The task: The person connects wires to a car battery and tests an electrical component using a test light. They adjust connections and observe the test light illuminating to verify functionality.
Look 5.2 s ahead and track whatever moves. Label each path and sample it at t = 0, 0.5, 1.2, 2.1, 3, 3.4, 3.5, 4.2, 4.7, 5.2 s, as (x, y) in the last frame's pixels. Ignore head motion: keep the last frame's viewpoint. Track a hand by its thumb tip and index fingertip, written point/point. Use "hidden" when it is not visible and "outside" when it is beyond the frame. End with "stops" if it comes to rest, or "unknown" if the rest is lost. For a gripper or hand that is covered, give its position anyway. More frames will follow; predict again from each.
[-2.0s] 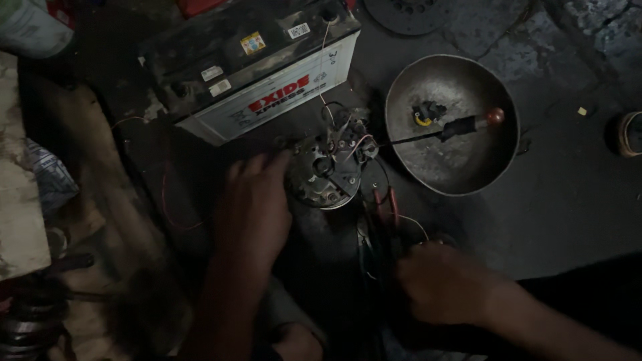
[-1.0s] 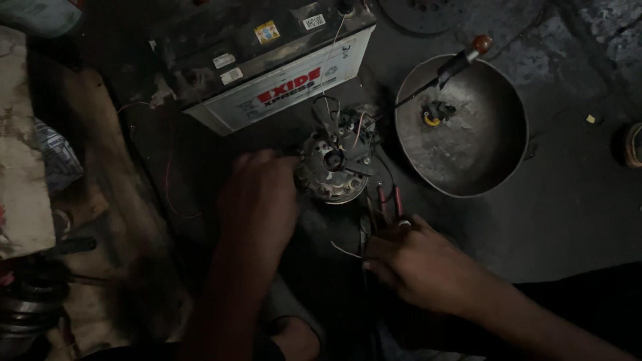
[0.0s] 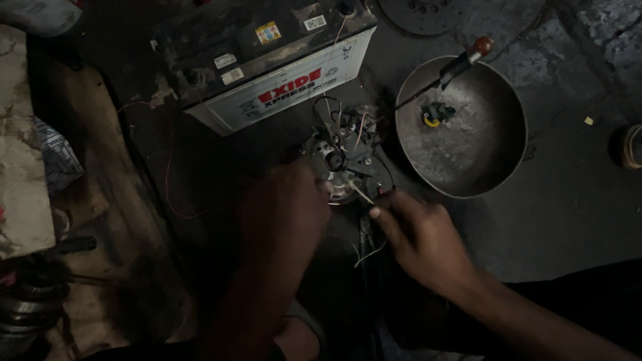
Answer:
thin white wire: (373, 207) (401, 236) (387, 234) (379, 236) stops
left hand: (325, 191)/(306, 187) (367, 237)/(352, 238) (369, 239)/(358, 242) (371, 245)/(356, 247) (371, 251)/(355, 248) (373, 248)/(356, 248) (373, 247)/(356, 246) (364, 249)/(344, 241) (316, 210)/(294, 204) (319, 215)/(297, 208)
right hand: (377, 215)/(380, 215) (395, 177)/(383, 187) (378, 163)/(375, 168) (370, 173)/(371, 157) stops

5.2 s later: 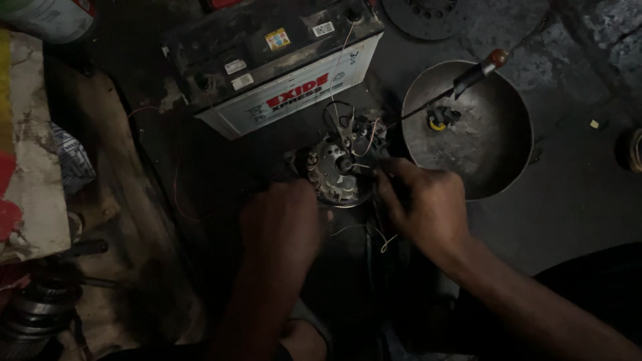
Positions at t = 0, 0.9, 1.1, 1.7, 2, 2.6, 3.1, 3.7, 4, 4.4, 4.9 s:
thin white wire: (385, 241) (385, 241) (384, 244) (385, 242) (384, 244) (385, 245) (382, 246) (367, 195) (361, 199) (343, 203) (327, 169)
left hand: (327, 218)/(305, 211) (327, 221)/(306, 214) (329, 220)/(307, 214) (288, 209)/(285, 207) (271, 206)/(265, 198) (275, 200)/(273, 198) (322, 212)/(306, 207) (385, 224)/(368, 210) (366, 215)/(354, 186) (333, 185)/(329, 185) (328, 179)/(321, 172)
right hand: (381, 177)/(381, 164) (380, 176)/(382, 164) (379, 182)/(381, 168) (380, 178)/(382, 166) (381, 178)/(382, 166) (378, 184)/(382, 168) (373, 190)/(377, 175) (369, 180)/(366, 196) (365, 182)/(363, 200) (365, 208)/(361, 202) (386, 321)/(383, 310)

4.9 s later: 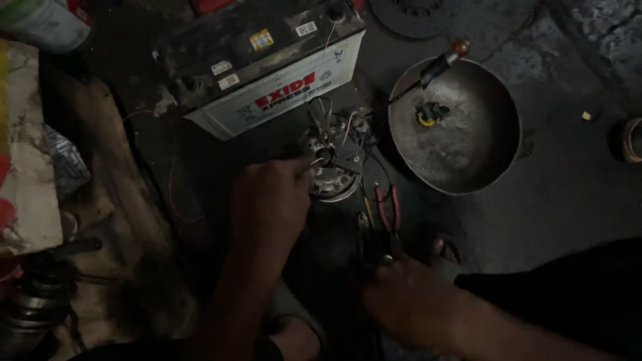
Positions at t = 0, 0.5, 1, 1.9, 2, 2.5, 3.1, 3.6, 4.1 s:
thin white wire: (312, 164) (314, 156) (314, 157) (322, 159) (324, 159) (320, 158) (315, 154) (319, 163) (322, 160)
left hand: (313, 174)/(307, 168) (312, 158)/(304, 161) (317, 160)/(310, 156) (323, 163)/(314, 159) (323, 165)/(315, 163) (318, 159)/(312, 157) (312, 155)/(304, 156) (316, 164)/(308, 161) (318, 165)/(311, 164)
right hand: (376, 314)/(373, 304) (371, 310)/(376, 299) (376, 266)/(383, 254) (388, 259)/(376, 232) (388, 258)/(373, 229) (389, 258)/(369, 227) (386, 262)/(376, 234) (388, 263)/(365, 228) (377, 266)/(364, 236)

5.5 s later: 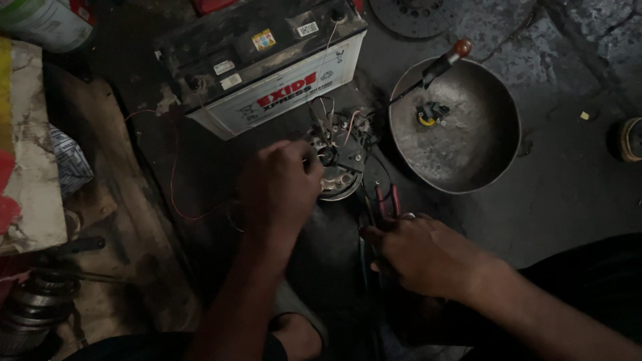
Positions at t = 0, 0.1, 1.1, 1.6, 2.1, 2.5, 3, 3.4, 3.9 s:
left hand: (316, 158)/(306, 157) (315, 159)/(305, 159) (319, 156)/(312, 154) (320, 162)/(316, 162) (318, 159)/(311, 158) (320, 168)/(313, 165) (313, 155)/(304, 154) (316, 150)/(309, 150) (324, 151)/(317, 148)

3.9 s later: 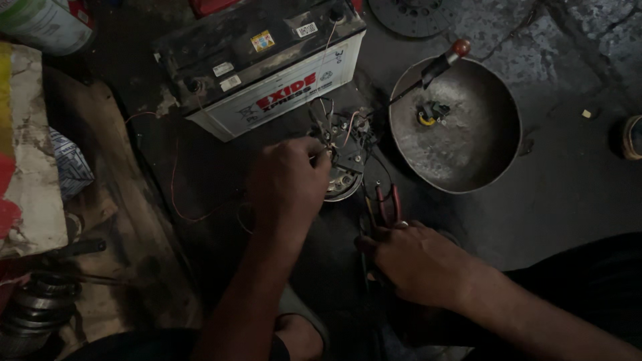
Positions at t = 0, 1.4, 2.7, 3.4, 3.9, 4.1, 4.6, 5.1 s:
thin white wire: (326, 149) (306, 156) (291, 117) (312, 165) (312, 159) (309, 152) (313, 165) (321, 175)
left hand: (324, 152)/(317, 149) (304, 164)/(294, 162) (291, 129)/(293, 131) (311, 171)/(306, 171) (310, 162)/(303, 163) (309, 157)/(303, 157) (312, 173)/(305, 171) (322, 182)/(310, 182)

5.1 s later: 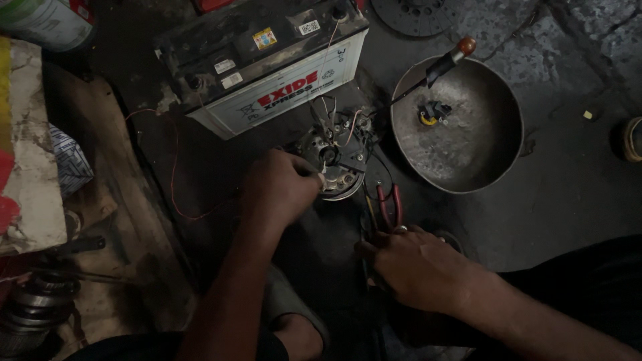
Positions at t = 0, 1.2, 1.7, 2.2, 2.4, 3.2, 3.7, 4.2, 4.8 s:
thin white wire: (322, 174) (313, 158) (310, 150) (308, 149) (309, 147) (297, 136) (290, 140) (297, 150) (309, 173)
test light with amber bulb: (444, 64) (444, 64) (444, 64) (444, 64) (444, 64) (444, 64) (444, 64) (444, 64) (372, 17)
left hand: (323, 181)/(311, 181) (310, 162)/(305, 164) (307, 156)/(303, 157) (306, 153)/(301, 155) (307, 151)/(301, 153) (294, 143)/(290, 144) (287, 145)/(279, 146) (294, 155)/(288, 156) (307, 178)/(297, 177)

